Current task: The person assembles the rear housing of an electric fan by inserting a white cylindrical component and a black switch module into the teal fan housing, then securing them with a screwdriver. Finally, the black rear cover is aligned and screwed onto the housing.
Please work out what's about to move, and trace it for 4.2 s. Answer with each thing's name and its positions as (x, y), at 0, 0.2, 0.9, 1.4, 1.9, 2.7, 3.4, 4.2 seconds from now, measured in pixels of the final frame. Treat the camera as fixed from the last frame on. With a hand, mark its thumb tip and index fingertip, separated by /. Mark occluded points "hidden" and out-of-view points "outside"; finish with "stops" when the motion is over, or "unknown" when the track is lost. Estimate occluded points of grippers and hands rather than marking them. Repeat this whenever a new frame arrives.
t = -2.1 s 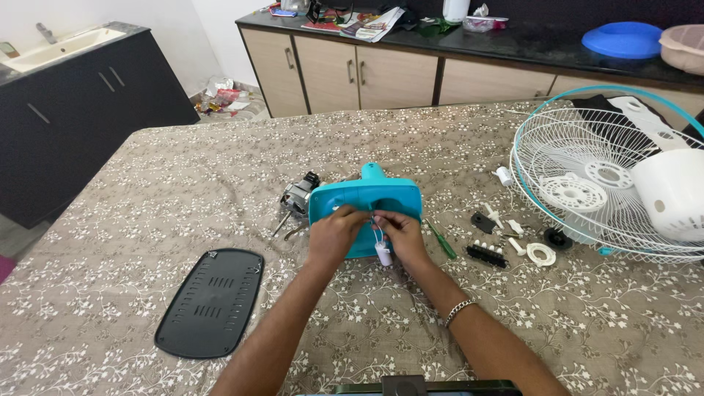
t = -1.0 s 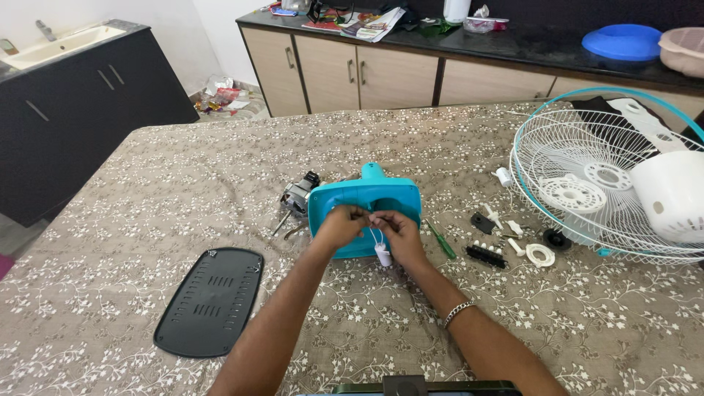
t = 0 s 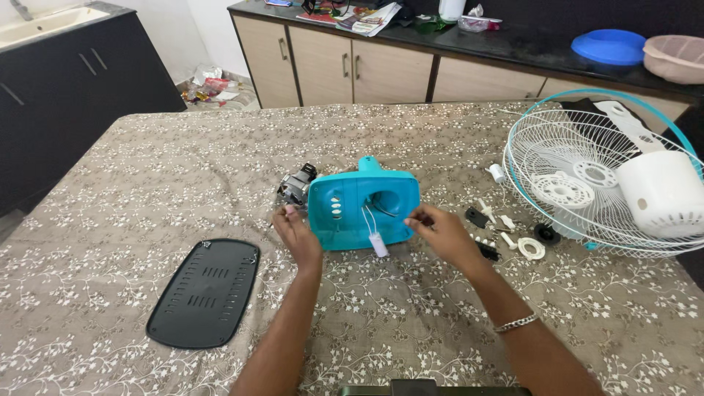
black switch module: (487, 251) (487, 251) (466, 264) (466, 265) (466, 265) (466, 265) (466, 265) (458, 266)
left hand: (287, 210)/(295, 210) (298, 207)/(304, 208) (297, 215)/(314, 210) (305, 217)/(319, 210) (301, 214)/(310, 209) (303, 216)/(317, 209) (301, 216)/(317, 211) (269, 216)/(263, 214)
right hand: (408, 225)/(412, 223) (460, 225)/(463, 213) (463, 273)/(467, 258) (509, 252)/(506, 244) (492, 249)/(490, 244) (482, 244)/(483, 241) (485, 242)/(477, 236) (457, 252)/(458, 247)

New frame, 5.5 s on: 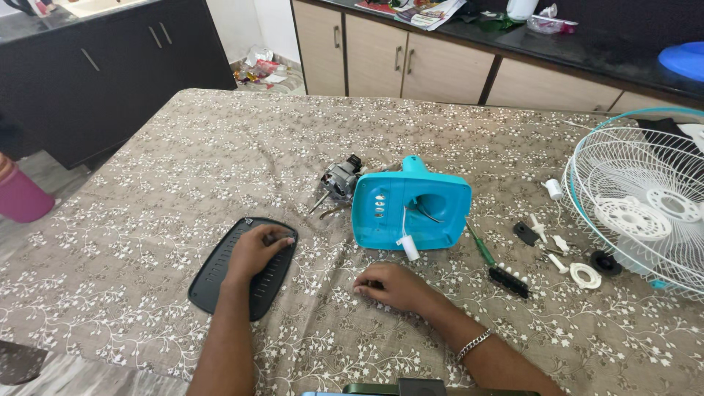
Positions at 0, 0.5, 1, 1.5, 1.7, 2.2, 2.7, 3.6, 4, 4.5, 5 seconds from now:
white cylindrical capacitor: (409, 247) (409, 247) (409, 247) (409, 247) (409, 247) (409, 247) (415, 254) (408, 246) (425, 235) (437, 227) (427, 226)
left hand: (291, 243)/(284, 233) (281, 235)/(283, 226) (290, 241)/(292, 234) (292, 243)/(288, 236) (291, 238)/(287, 234) (373, 242)/(373, 234) (420, 247)/(421, 231) (415, 265)/(410, 232) (437, 258)/(423, 220) (443, 239)/(442, 210) (425, 236)/(432, 214)
right hand: (359, 292)/(358, 286) (359, 293)/(358, 288) (359, 294)/(360, 290) (360, 296)/(361, 291) (361, 291)/(360, 286) (396, 245)/(388, 241) (426, 248)/(419, 251) (440, 240)/(434, 235) (447, 236)/(439, 237) (451, 234)/(445, 230) (441, 227)/(433, 232)

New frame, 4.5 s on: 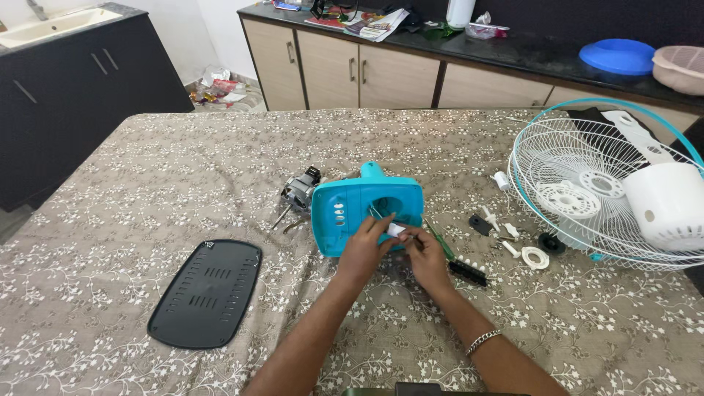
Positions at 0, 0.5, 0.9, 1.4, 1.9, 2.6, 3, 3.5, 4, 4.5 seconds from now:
white cylindrical capacitor: (396, 231) (386, 231) (379, 219) (377, 212) (373, 214) (377, 217) (379, 216) (379, 219) (379, 215) (375, 213)
left hand: (397, 242)/(393, 214) (381, 241)/(384, 219) (371, 226)/(369, 210) (371, 220)/(366, 204) (361, 220)/(360, 201) (374, 236)/(366, 215) (376, 223)/(367, 217) (370, 218)/(365, 215) (366, 224)/(368, 206) (365, 224)/(366, 206)
right hand: (406, 237)/(401, 233) (397, 231)/(391, 236) (405, 219)/(403, 216) (383, 220)/(382, 214) (379, 219)/(379, 213) (383, 217)/(383, 214) (384, 216)/(381, 213) (377, 228)/(383, 212) (378, 224)/(382, 209) (383, 216)/(382, 205)

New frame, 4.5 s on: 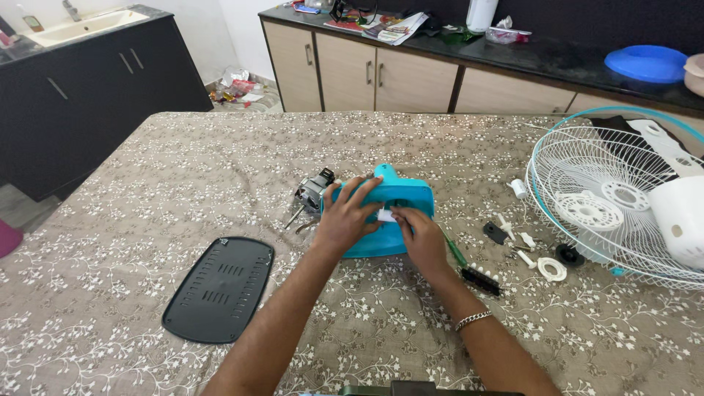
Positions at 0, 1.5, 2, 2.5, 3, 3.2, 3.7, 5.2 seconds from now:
right hand: (395, 219)/(394, 207) (385, 215)/(387, 212) (384, 211)/(389, 210) (388, 225)/(402, 216) (414, 236)/(417, 229) (395, 224)/(397, 210) (386, 216)/(389, 214) (382, 215)/(384, 207)

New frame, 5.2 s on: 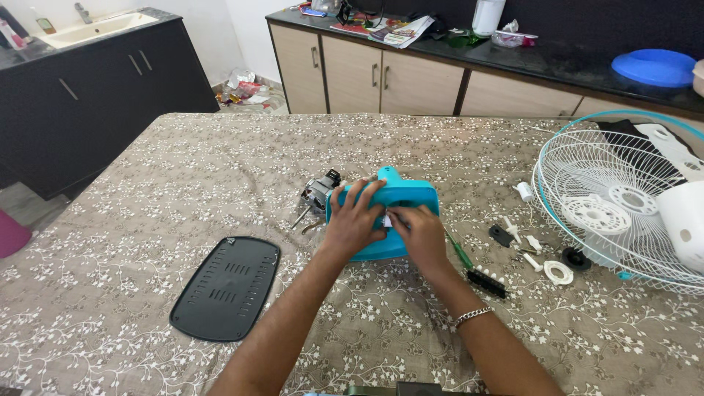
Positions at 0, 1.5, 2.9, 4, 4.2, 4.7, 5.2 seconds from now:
green-handled screwdriver: (461, 254) (461, 254) (457, 244) (393, 245) (392, 246) (392, 245) (390, 229)
right hand: (391, 217)/(393, 208) (390, 216)/(395, 212) (457, 255)/(468, 247) (386, 244)/(392, 234) (386, 244)/(392, 235) (387, 243)/(392, 235) (393, 238)/(388, 231)

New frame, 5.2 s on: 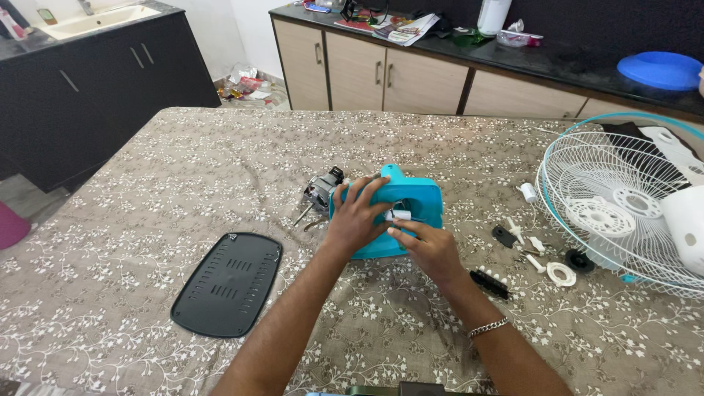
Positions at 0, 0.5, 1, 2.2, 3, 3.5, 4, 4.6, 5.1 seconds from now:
right hand: (396, 235)/(392, 227) (396, 239)/(383, 232) (391, 249)/(380, 235) (392, 248)/(383, 240) (392, 245)/(381, 235) (392, 247)/(382, 238) (396, 247)/(387, 240) (397, 248)/(393, 241) (398, 238)/(398, 234)

